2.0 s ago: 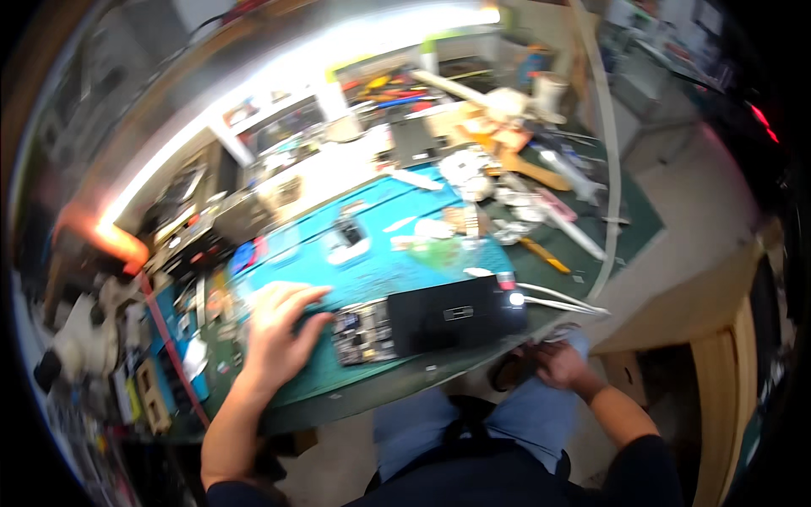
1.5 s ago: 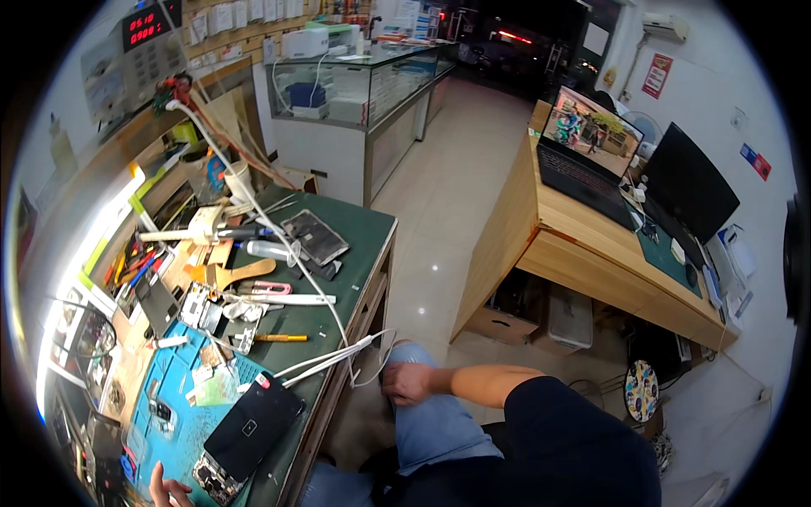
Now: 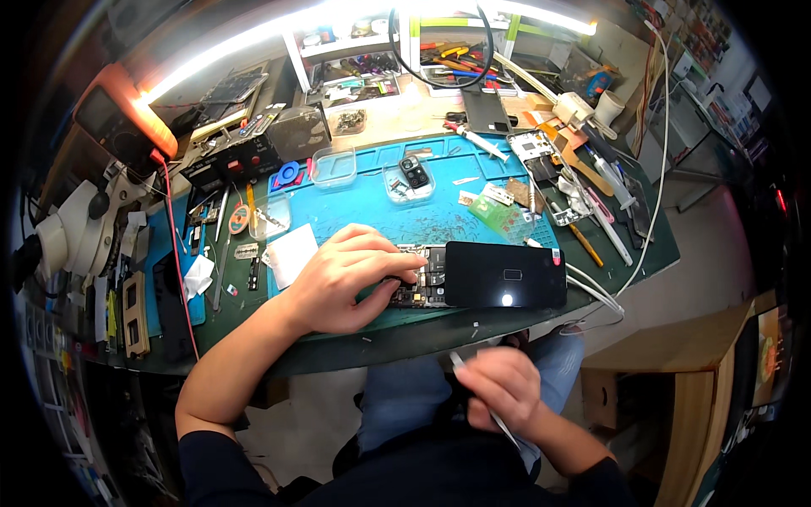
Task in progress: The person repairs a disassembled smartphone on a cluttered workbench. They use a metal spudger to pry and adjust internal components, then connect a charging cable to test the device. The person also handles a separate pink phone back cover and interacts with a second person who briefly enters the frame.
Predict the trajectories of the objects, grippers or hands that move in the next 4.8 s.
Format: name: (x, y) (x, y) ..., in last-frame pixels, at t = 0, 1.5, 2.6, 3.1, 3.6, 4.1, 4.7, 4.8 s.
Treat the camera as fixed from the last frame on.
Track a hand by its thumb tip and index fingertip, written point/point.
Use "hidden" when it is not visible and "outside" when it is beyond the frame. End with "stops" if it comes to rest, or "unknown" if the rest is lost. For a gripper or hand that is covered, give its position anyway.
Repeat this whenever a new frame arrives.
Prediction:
metal tweezers with flat prying end: (485, 402) (477, 368) (477, 363) stops
left hand: (391, 283)/(423, 261) (385, 293)/(421, 284) (389, 295)/(427, 291) (391, 300)/(433, 288) stops
right hand: (470, 394)/(461, 372) (454, 350)/(452, 337) (452, 353)/(461, 337) (449, 347)/(455, 335) unknown

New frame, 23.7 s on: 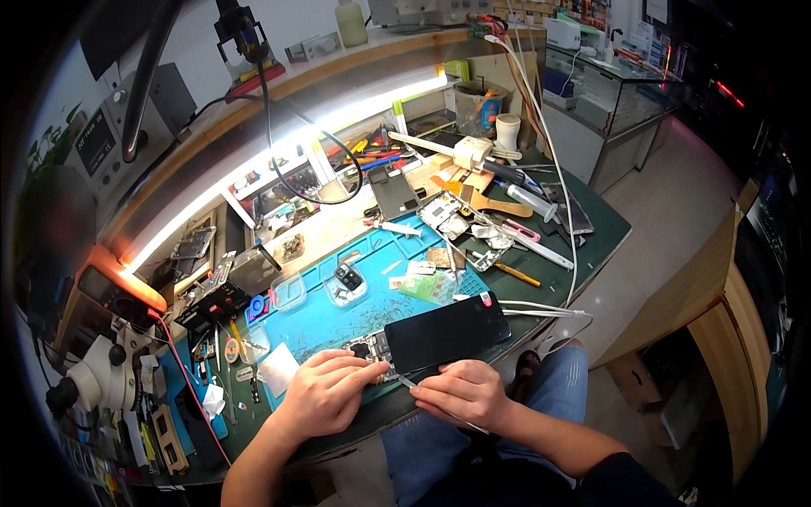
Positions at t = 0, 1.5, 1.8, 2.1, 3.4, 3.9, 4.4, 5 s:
right hand: (420, 398)/(417, 392) (419, 399)/(416, 391) (419, 399)/(416, 391) (419, 398)/(416, 390) (420, 397)/(417, 392) (418, 397)/(417, 390) (421, 396)/(417, 391) (426, 413)/(423, 405)

